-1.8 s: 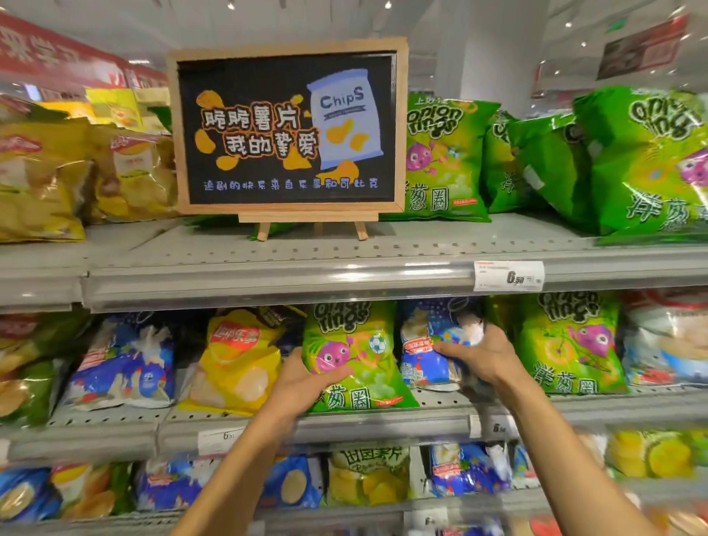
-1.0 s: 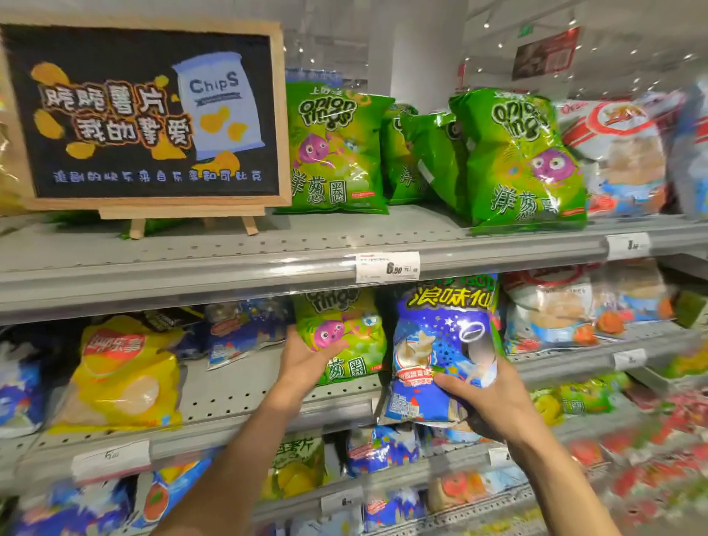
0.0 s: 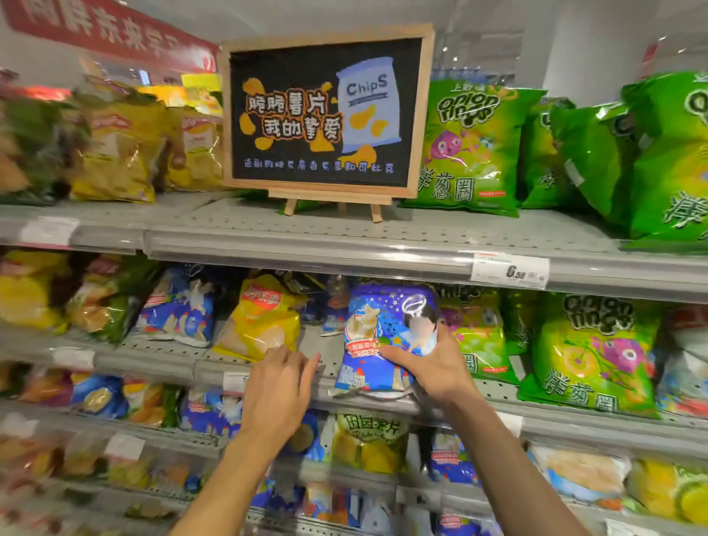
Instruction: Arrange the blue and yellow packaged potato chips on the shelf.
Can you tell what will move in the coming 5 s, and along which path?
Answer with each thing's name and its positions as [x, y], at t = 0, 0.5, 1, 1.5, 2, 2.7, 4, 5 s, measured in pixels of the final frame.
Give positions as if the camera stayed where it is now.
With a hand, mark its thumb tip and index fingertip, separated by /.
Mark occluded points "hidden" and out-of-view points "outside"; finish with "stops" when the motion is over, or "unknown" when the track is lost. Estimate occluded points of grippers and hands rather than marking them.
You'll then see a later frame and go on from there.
blue Lonely God snack bag: [387, 337] [363, 323] [363, 329] [377, 333] stops
yellow Lay's chip bag: [262, 320] [262, 320] [262, 320] [262, 320] [265, 321] [297, 325] [212, 335] [203, 320]
blue Lonely God snack bag: [179, 307] [179, 307] [179, 307] [179, 307] [189, 306] [205, 309] [289, 324] [289, 324]
left hand: [312, 355]/[301, 377] [299, 375]/[294, 376] [268, 359]/[267, 363] [153, 309]/[154, 306] [190, 310]/[185, 302] [201, 319]/[205, 303] [145, 351]/[154, 333] [97, 352]/[91, 350]
right hand: [380, 354]/[402, 333] [350, 338]/[380, 325] [365, 338]/[407, 314] [273, 331]/[297, 318] [230, 320]/[283, 310] [267, 321]/[310, 312] [174, 335]/[216, 316] [161, 317]/[206, 303]

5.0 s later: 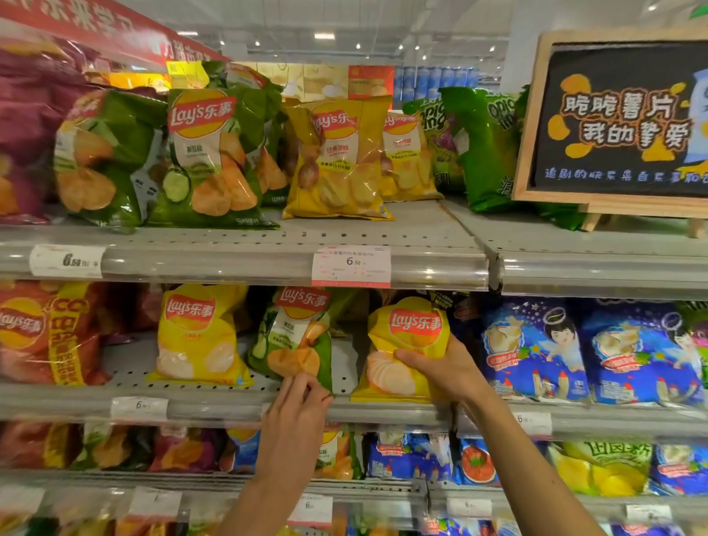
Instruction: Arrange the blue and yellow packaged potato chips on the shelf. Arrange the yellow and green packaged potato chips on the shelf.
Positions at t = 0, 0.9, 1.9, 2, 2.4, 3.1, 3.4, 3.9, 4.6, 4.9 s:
yellow Lay's chip bag: [405, 351] [424, 343] stops
green cucumber Lay's chip bag: [294, 335] [294, 335] [290, 333] [283, 332] [334, 339] [403, 379] [325, 372] [201, 338] [195, 332] [204, 330]
yellow Lay's chip bag: [199, 335] [199, 335] [195, 338] [184, 334] [221, 332] [305, 343] [294, 338] stops
left hand: [328, 407]/[323, 405] [199, 367]/[200, 362] [195, 342]/[186, 324] [182, 338]/[170, 321] [221, 329]/[209, 314] [304, 338]/[296, 329] [248, 352]/[244, 348] [105, 400]/[126, 385] [105, 395]/[125, 384] [103, 400]/[115, 382]
right hand: [397, 356]/[418, 332] [308, 349]/[335, 332] [265, 341]/[296, 323] [254, 336]/[292, 321] [311, 344]/[344, 326] [374, 411]/[403, 386] [296, 408]/[328, 375] [168, 352]/[205, 328] [156, 358]/[196, 334] [181, 357]/[231, 331]

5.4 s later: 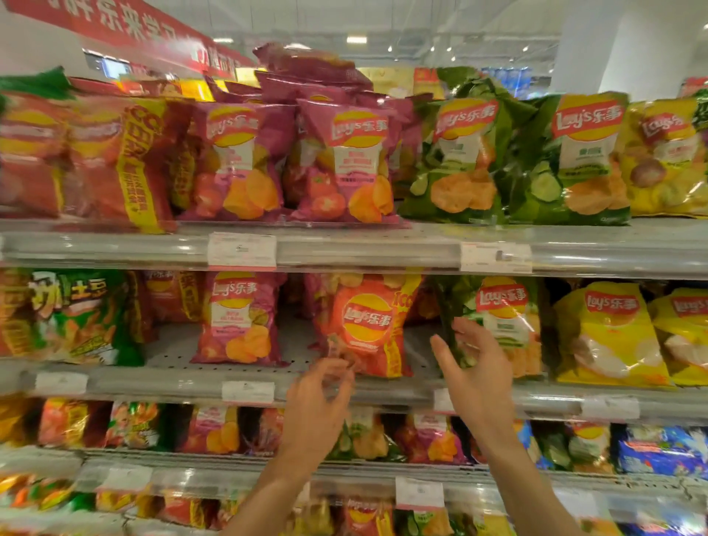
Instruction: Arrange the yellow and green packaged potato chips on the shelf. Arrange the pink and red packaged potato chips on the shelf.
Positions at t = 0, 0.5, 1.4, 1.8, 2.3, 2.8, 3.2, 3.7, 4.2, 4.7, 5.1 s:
red Lay's chip bag: [371, 324] [375, 324] [383, 326] [438, 346] [485, 374] [392, 364] [275, 346] [266, 319] [269, 325] [258, 320] [285, 327]
pink Lay's chip bag: [240, 318] [240, 318] [247, 317] [316, 319] [369, 323] [335, 323] stops
left hand: [352, 371]/[351, 366] [216, 339]/[208, 329] [256, 330]/[224, 305] [328, 339]/[292, 310] [389, 343]/[341, 317] [329, 375]/[302, 337] [181, 373]/[187, 356] [164, 365]/[172, 372] [170, 367]/[173, 372] [156, 362]/[164, 358] outside
right hand: [434, 339]/[453, 320] [351, 342]/[409, 318] [363, 332]/[393, 311] [417, 357]/[448, 343] [466, 396]/[493, 368] [358, 393]/[392, 361] [213, 367]/[266, 339] [215, 322]/[257, 301] [217, 334]/[258, 313] [208, 333]/[234, 309] [76, 339]/[132, 316]

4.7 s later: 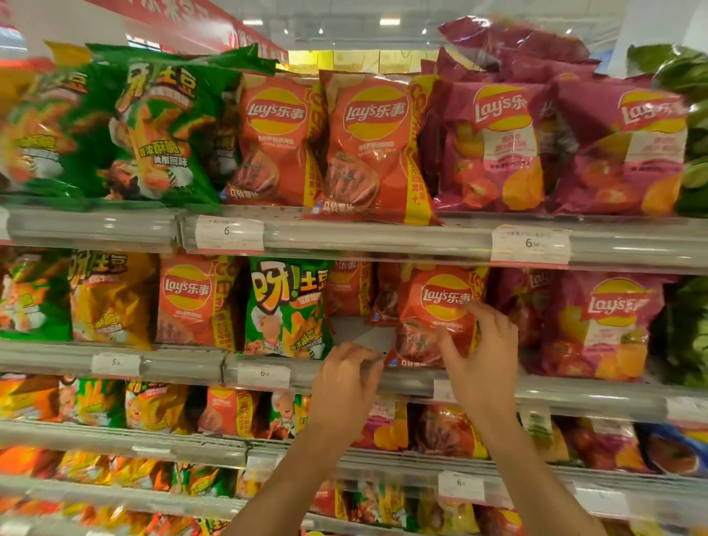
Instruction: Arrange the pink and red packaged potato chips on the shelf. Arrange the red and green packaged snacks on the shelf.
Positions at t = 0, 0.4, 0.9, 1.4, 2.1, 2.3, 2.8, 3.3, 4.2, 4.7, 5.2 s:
red Lay's chip bag: [438, 316] [465, 322] stops
red Lay's chip bag: [197, 302] [197, 302] [202, 302] [209, 302] [294, 304] [308, 312] [306, 308] [327, 312] stops
green potato sticks bag: [288, 308] [288, 308] [296, 309] [300, 309] [393, 339] [398, 346] [364, 348] [223, 345] [215, 304] [189, 300] [189, 301]
left hand: [378, 358]/[378, 354] [234, 315]/[238, 313] [194, 315]/[169, 291] [201, 314]/[185, 283] [295, 318]/[271, 286] [307, 328]/[282, 295] [289, 330]/[276, 310] [130, 345]/[129, 347] [117, 372]/[118, 351] [64, 360]/[70, 359] outside
right hand: [439, 331]/[462, 306] [315, 333]/[343, 310] [257, 324]/[305, 298] [253, 321]/[302, 285] [341, 353]/[419, 321] [349, 368]/[405, 327] [314, 377]/[360, 329] [147, 376]/[216, 334] [157, 310]/[225, 286] [146, 306]/[208, 291] [71, 300]/[120, 282]

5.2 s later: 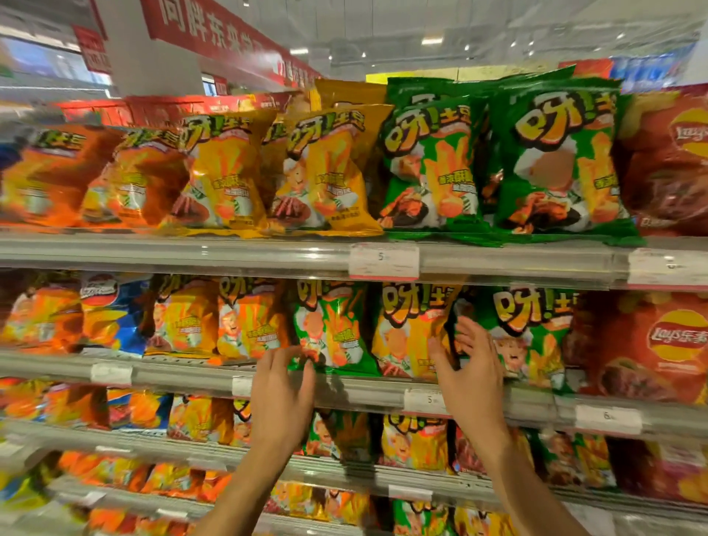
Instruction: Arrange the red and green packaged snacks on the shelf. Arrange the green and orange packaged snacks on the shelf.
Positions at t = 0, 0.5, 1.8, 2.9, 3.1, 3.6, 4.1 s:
yellow potato sticks bag: [414, 330] [412, 332] [503, 382] [373, 378] [321, 369] [320, 326] [319, 327]
green potato sticks bag: [332, 327] [338, 328] [392, 327] [424, 332] stops
left hand: [311, 363]/[303, 353] [338, 340]/[314, 315] [400, 347]/[378, 325] [301, 373]/[296, 367] [243, 380]/[240, 370] [231, 393]/[236, 372] [239, 384]/[235, 374]
right hand: [430, 337]/[455, 316] [386, 341]/[428, 318] [483, 420]/[503, 391] [344, 423]/[371, 397] [291, 404]/[322, 375] [296, 329]/[340, 309] [291, 339]/[336, 313]

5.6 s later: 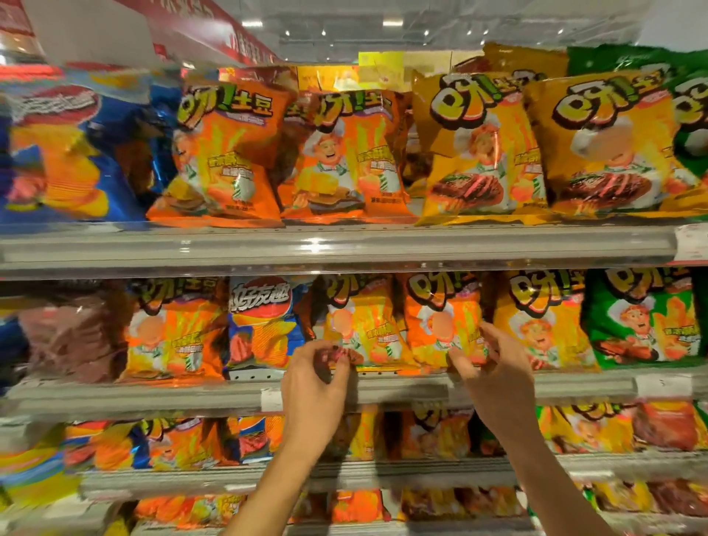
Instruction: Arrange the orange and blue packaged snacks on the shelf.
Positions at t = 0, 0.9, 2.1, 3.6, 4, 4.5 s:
orange potato sticks bag: [446, 319] [442, 323] [608, 356] [360, 320] stops
yellow potato sticks bag: [363, 322] [365, 325] [457, 320] [450, 322] stops
left hand: [346, 354]/[334, 341] [374, 322]/[358, 318] [477, 337]/[432, 317] [266, 384]/[261, 388] stops
right hand: [452, 355]/[478, 329] [427, 327]/[436, 312] [596, 384]/[637, 394] [338, 310]/[368, 307] [342, 332]/[370, 328] [360, 339]/[399, 313]

